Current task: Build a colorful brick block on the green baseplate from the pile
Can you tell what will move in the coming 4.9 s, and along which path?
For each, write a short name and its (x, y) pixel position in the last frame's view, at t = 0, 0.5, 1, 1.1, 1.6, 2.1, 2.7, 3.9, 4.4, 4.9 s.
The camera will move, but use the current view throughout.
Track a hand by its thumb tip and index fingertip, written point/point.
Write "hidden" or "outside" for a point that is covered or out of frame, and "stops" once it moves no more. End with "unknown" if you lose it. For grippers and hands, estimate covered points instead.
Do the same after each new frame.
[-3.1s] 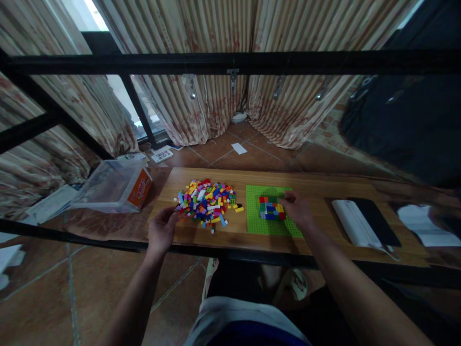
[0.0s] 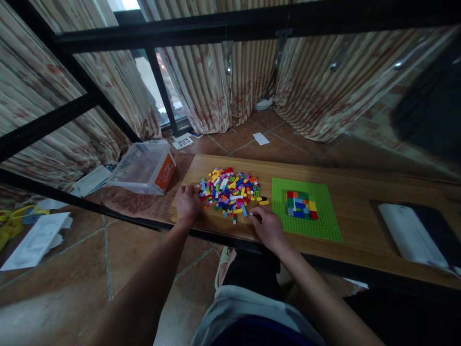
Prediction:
small white brick: (251, 213) (288, 218) (283, 220) (278, 220) (306, 209) (302, 208) stops
right hand: (253, 215)/(249, 216) (290, 218)/(285, 214) (286, 221)/(282, 219) (281, 220)/(276, 219) (309, 207)/(305, 209) (304, 206)/(301, 211) (305, 207)/(301, 211) (305, 204)/(306, 207) (304, 206)/(305, 209) (321, 196)/(319, 201)

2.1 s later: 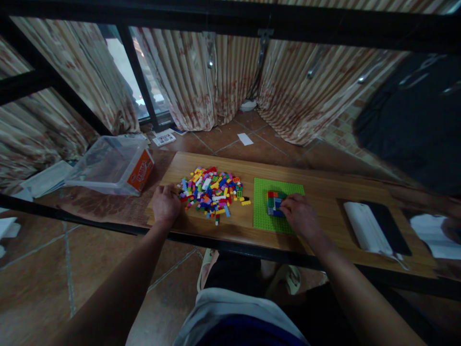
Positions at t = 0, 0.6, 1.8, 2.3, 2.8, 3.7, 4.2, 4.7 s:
right hand: (283, 206)/(280, 210) (284, 207)/(280, 210) (284, 204)/(285, 206) (283, 206)/(284, 208) (298, 196)/(296, 201) (213, 225)/(215, 223) (226, 224)/(222, 224) (227, 221)/(221, 223)

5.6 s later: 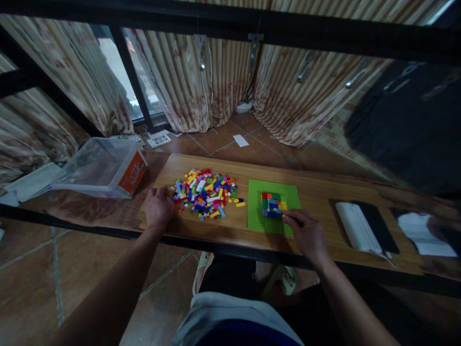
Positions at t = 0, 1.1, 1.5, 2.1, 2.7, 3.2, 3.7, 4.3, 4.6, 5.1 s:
small pale gray brick: (283, 215) (275, 209) (276, 209) (273, 209) (273, 210) hidden hidden hidden (278, 212) (278, 212)
right hand: (284, 216)/(281, 215) (278, 209)/(270, 209) (280, 207)/(272, 207) (283, 212)/(271, 212) (285, 214)/(273, 214) (285, 214)/(271, 213) (280, 214)/(274, 217) (285, 215)/(277, 218) (285, 208)/(284, 205) (280, 211)/(284, 203)

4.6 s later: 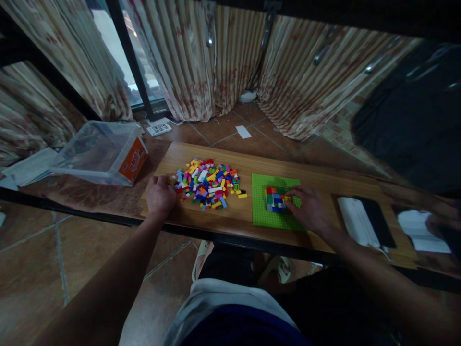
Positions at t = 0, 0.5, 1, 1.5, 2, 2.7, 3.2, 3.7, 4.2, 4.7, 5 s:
right hand: (287, 201)/(286, 198) (282, 203)/(286, 196) (281, 203)/(284, 196) (281, 200)/(284, 196) (280, 203)/(284, 196) (284, 206)/(276, 207) (289, 210)/(280, 208) (293, 210)/(284, 209) (288, 205)/(290, 208) unknown

